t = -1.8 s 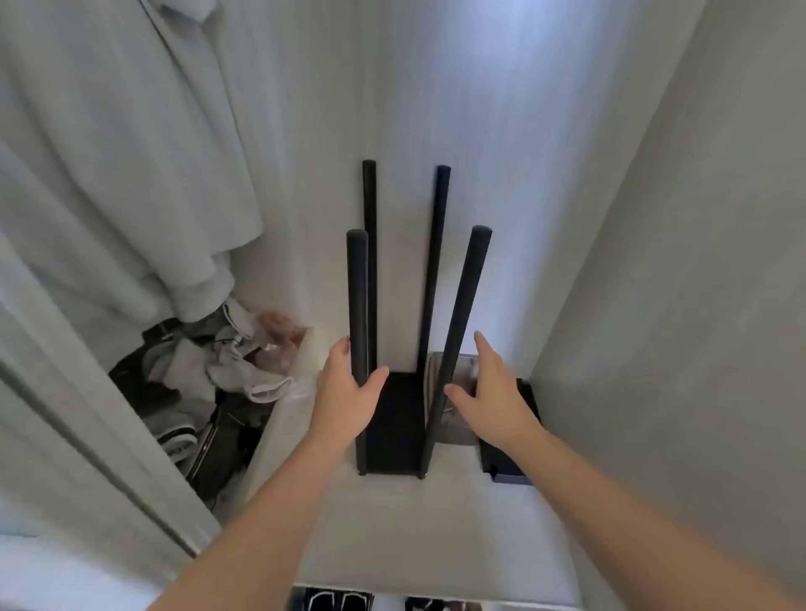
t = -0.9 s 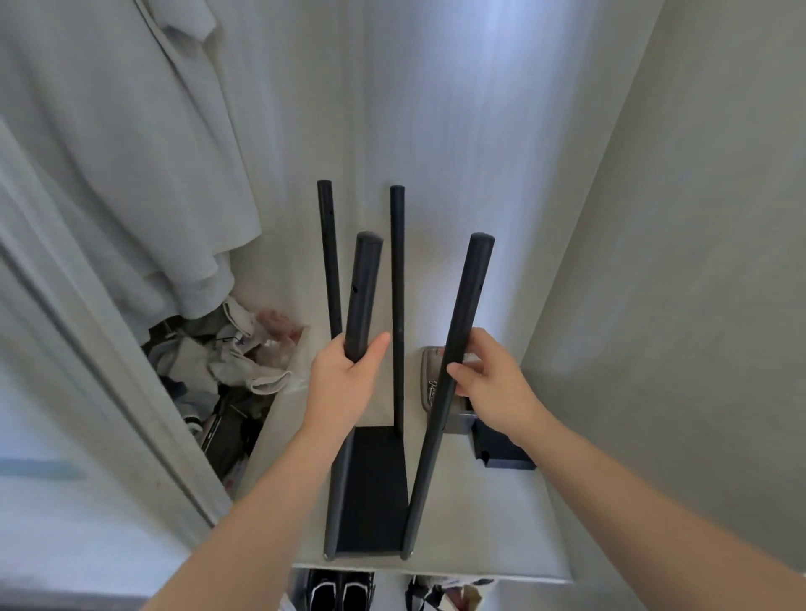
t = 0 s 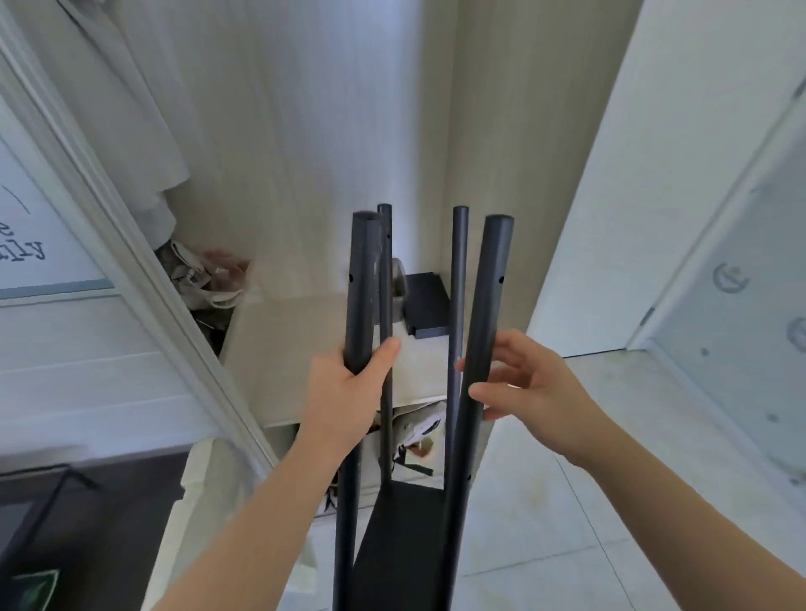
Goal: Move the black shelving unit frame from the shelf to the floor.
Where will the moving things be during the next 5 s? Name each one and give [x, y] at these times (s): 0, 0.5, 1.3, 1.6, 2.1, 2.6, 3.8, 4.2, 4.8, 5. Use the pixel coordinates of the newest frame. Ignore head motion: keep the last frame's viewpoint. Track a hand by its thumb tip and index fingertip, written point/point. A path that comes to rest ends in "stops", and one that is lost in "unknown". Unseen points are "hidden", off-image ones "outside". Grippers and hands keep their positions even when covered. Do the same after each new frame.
black four-post shelving frame: [416, 428] [485, 574] outside outside outside outside outside outside outside outside
left hand: [393, 339]/[375, 384] [494, 485]/[490, 425] outside outside outside outside outside outside outside/[723, 598] outside/[745, 606]
right hand: [473, 389]/[465, 350] [560, 586]/[568, 543] outside outside unknown

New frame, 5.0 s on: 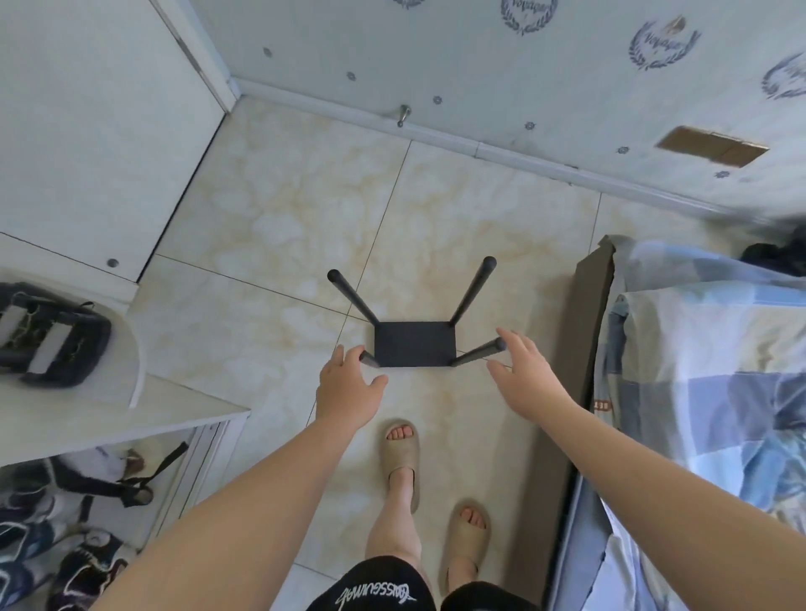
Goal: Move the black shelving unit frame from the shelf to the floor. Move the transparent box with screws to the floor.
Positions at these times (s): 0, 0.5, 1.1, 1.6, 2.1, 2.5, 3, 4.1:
left hand: [380, 375]/[363, 350] [347, 553]/[289, 495] outside outside outside outside outside outside
right hand: [492, 358]/[497, 326] [429, 536]/[413, 453] outside outside outside outside outside outside

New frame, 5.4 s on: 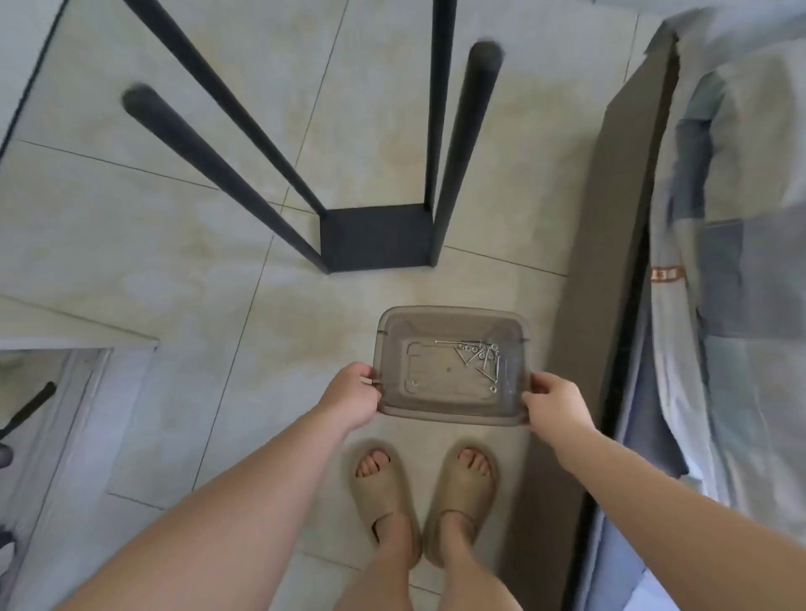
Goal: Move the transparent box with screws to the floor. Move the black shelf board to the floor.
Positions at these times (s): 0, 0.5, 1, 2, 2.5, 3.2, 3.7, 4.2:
transparent box with screws: [452, 365] [438, 318] [428, 322] stops
left hand: [373, 393]/[381, 382] [379, 345]/[386, 335] [391, 360]/[375, 342] unknown
right hand: [525, 405]/[504, 389] [489, 341]/[475, 333] [480, 345]/[495, 326] unknown

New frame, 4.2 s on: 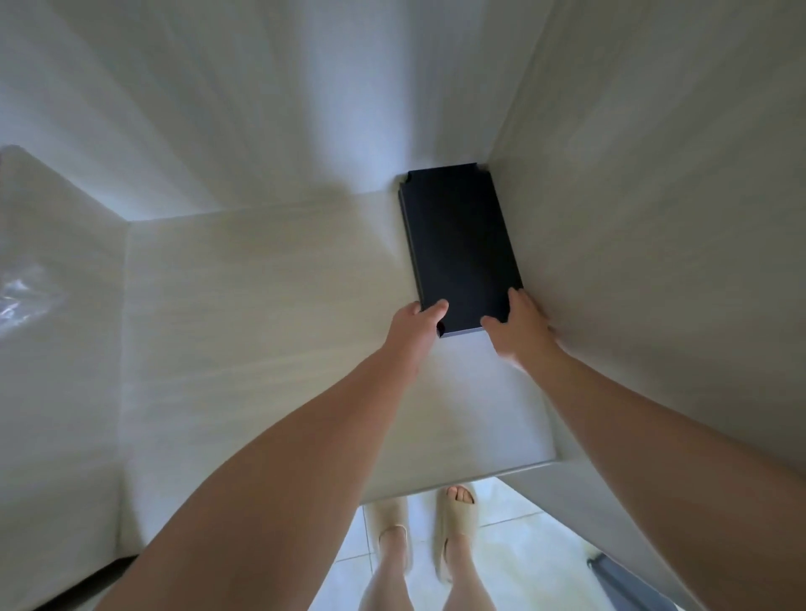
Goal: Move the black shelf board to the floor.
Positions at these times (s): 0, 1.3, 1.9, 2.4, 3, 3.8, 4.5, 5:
black notched shelf board: [460, 247] [434, 358] [462, 592] outside outside outside outside [538, 571]
second black notched shelf board: hidden [434, 469] outside outside outside hidden hidden hidden
left hand: [443, 304]/[426, 322] [381, 419]/[386, 423] outside outside outside outside outside outside/[527, 598]
right hand: [485, 316]/[513, 285] [491, 405]/[486, 415] outside outside outside outside outside outside/[561, 609]

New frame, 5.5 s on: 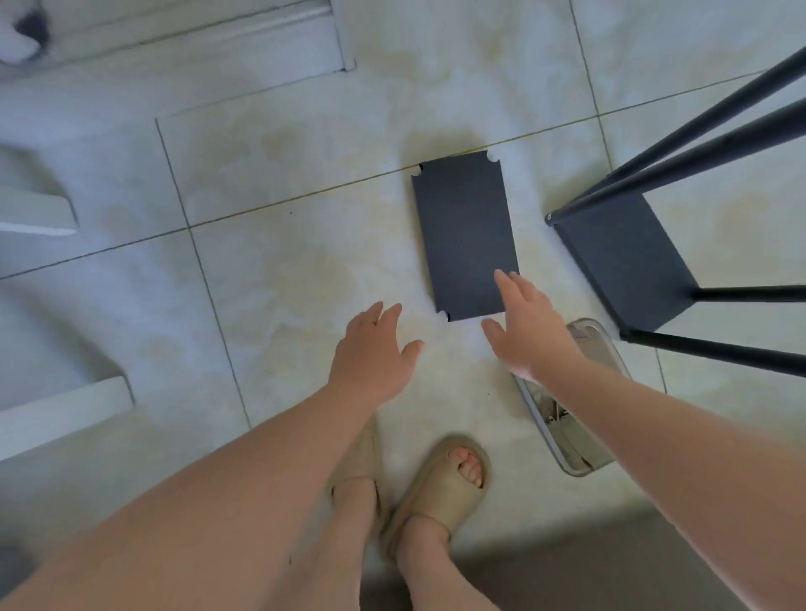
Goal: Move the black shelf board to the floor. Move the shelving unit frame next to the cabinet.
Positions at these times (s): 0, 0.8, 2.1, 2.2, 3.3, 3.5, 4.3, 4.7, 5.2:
black four-post shelving frame: [686, 246] [686, 246] [686, 246] [704, 136] [689, 58] [504, 87] [241, 270] [231, 265] [227, 290]
left hand: [416, 338]/[393, 302] [348, 339]/[328, 293] outside outside unknown
right hand: [487, 317]/[501, 271] [386, 324]/[387, 275] outside outside unknown

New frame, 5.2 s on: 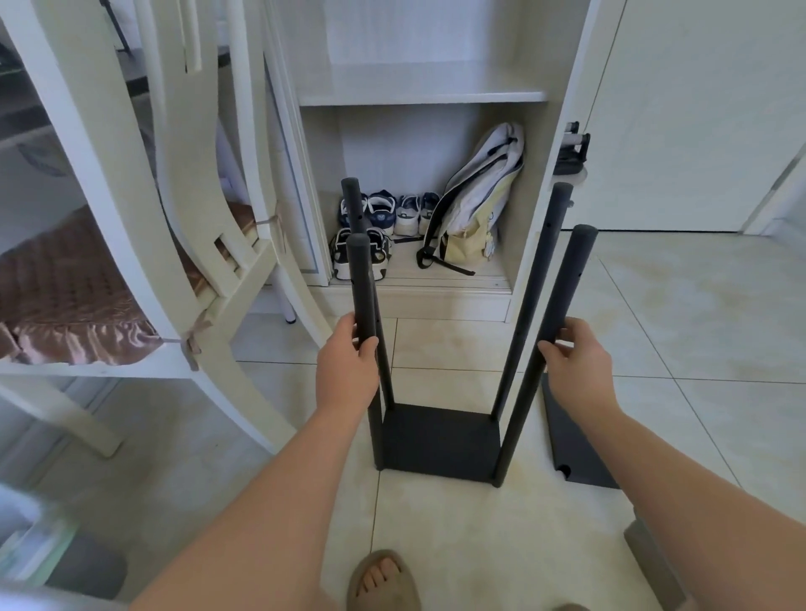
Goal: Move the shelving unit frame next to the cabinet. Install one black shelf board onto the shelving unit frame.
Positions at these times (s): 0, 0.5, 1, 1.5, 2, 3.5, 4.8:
black notched shelf board: [577, 435] [577, 435] [577, 435] [582, 429] [644, 374] outside [511, 206]
left hand: [370, 334]/[362, 311] [470, 450]/[454, 439] [587, 457]/[562, 440] [564, 446]/[564, 440] [612, 397]/[612, 382] [470, 67]/[461, 66] [451, 233]/[451, 244]
right hand: [545, 341]/[553, 321] [598, 378]/[611, 348] [639, 419]/[649, 403] [611, 436]/[617, 439] [706, 395]/[694, 400] [798, 4]/outside [542, 225]/[528, 242]

